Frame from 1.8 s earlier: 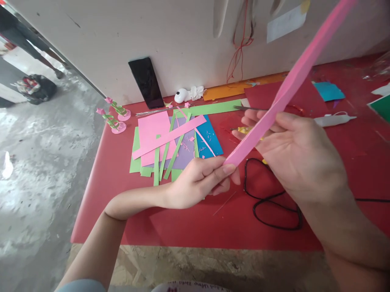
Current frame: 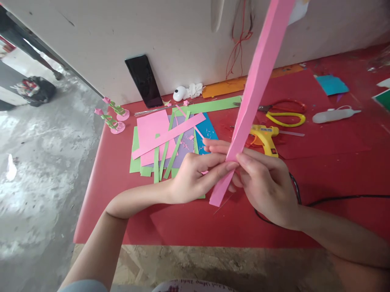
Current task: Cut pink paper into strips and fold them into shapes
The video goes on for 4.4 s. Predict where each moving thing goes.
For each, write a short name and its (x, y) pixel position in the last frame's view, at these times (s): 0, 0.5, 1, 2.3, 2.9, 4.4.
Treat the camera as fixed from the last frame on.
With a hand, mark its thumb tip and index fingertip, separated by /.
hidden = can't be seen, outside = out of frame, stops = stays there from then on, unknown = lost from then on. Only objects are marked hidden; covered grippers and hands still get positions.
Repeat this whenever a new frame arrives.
long folded pink paper strip: (255, 91) (254, 94) (175, 90) (149, 135) (158, 115) (159, 116)
left hand: (240, 166)/(237, 185) (251, 170)/(239, 192) (223, 149)/(214, 176) (224, 157)/(221, 172) (221, 147)/(219, 169) (224, 153)/(219, 177)
right hand: (229, 152)/(207, 163) (230, 154)/(210, 165) (217, 166)/(223, 188) (228, 164)/(230, 193) (229, 172)/(224, 187) (224, 164)/(218, 172)

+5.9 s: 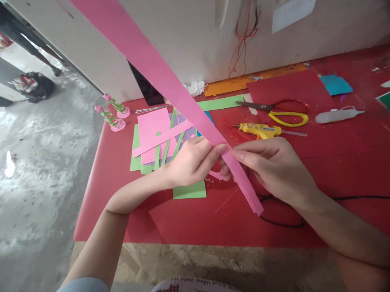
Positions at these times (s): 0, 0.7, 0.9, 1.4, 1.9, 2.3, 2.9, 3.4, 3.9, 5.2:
long folded pink paper strip: (177, 93) (157, 106) (159, 111) (153, 116) (158, 94) (164, 96) (160, 96) (141, 88) (186, 126) (240, 167)
left hand: (227, 147)/(223, 168) (234, 150)/(225, 176) (233, 149)/(216, 177) (233, 150)/(229, 176) (210, 122)/(201, 155) (234, 157)/(223, 177) (230, 146)/(226, 166) (202, 111)/(193, 144) (217, 122)/(218, 149) (232, 169)/(226, 179)
right hand: (226, 157)/(228, 171) (226, 159)/(223, 172) (233, 160)/(226, 180) (225, 158)/(227, 170) (231, 154)/(224, 161) (224, 153)/(227, 168) (223, 153)/(229, 164) (235, 149)/(237, 158) (250, 127)/(248, 126) (241, 168)/(246, 162)

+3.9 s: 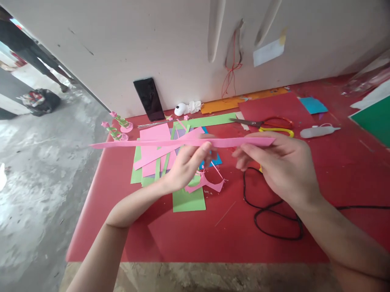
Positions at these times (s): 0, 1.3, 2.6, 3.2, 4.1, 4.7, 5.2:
long folded pink paper strip: (186, 143) (232, 180) (231, 177) (231, 175) (224, 168) (229, 169) (235, 174)
left hand: (212, 141)/(215, 163) (227, 181)/(222, 190) (221, 178)/(219, 191) (224, 178)/(221, 187) (222, 173)/(215, 182) (221, 172)/(213, 185) (222, 179)/(217, 189)
right hand: (240, 145)/(238, 144) (233, 180)/(236, 175) (232, 174)/(237, 174) (241, 162)/(254, 163) (222, 166)/(227, 157) (221, 171)/(224, 169) (232, 171)/(238, 178)

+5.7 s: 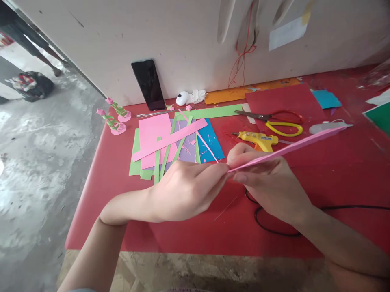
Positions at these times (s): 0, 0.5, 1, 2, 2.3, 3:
long folded pink paper strip: (243, 166) (242, 176) (249, 173) (254, 176) (252, 173) (246, 167)
left hand: (223, 172)/(214, 188) (226, 179)/(220, 190) (225, 181)/(220, 187) (227, 182)/(222, 188) (226, 180)/(221, 184) (220, 173)/(219, 182)
right hand: (230, 177)/(233, 166) (238, 173)/(240, 180) outside/(328, 101) (255, 181)/(264, 180) (255, 177)/(260, 171) (248, 167)/(254, 162)

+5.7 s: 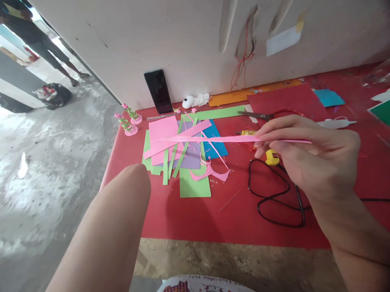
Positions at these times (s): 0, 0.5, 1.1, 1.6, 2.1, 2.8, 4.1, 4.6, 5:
long folded pink paper strip: (229, 140) (223, 134) (206, 118) (210, 140) (212, 142) (214, 143) (224, 148) (232, 157) (236, 158)
right hand: (265, 141)/(267, 138) (259, 149)/(265, 145) (226, 164)/(233, 173) (223, 167)/(241, 184) (225, 169)/(249, 188) (226, 169)/(253, 188) (232, 169)/(257, 189) (225, 166)/(244, 186) (232, 171)/(257, 194)

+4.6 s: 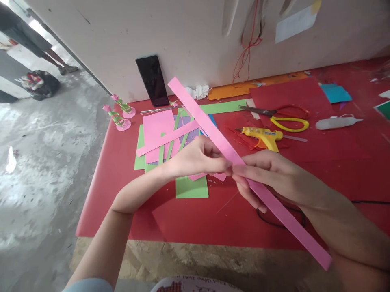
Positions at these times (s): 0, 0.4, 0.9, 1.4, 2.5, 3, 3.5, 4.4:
long folded pink paper strip: (235, 158) (239, 160) (237, 153) (245, 165) (238, 160) (238, 156) (242, 161) (238, 159)
left hand: (229, 165)/(228, 173) (215, 140)/(205, 147) (239, 169)/(234, 176) (224, 151)/(216, 162) (245, 161)/(226, 170) (246, 159)/(230, 169) (239, 165)/(230, 174) (240, 168)/(227, 174)
right hand: (227, 169)/(247, 192) (236, 175)/(262, 202) (230, 169)/(249, 192) (232, 185)/(257, 209) (230, 174)/(250, 193) (229, 164)/(238, 179) (228, 168)/(250, 190) (227, 168)/(244, 189)

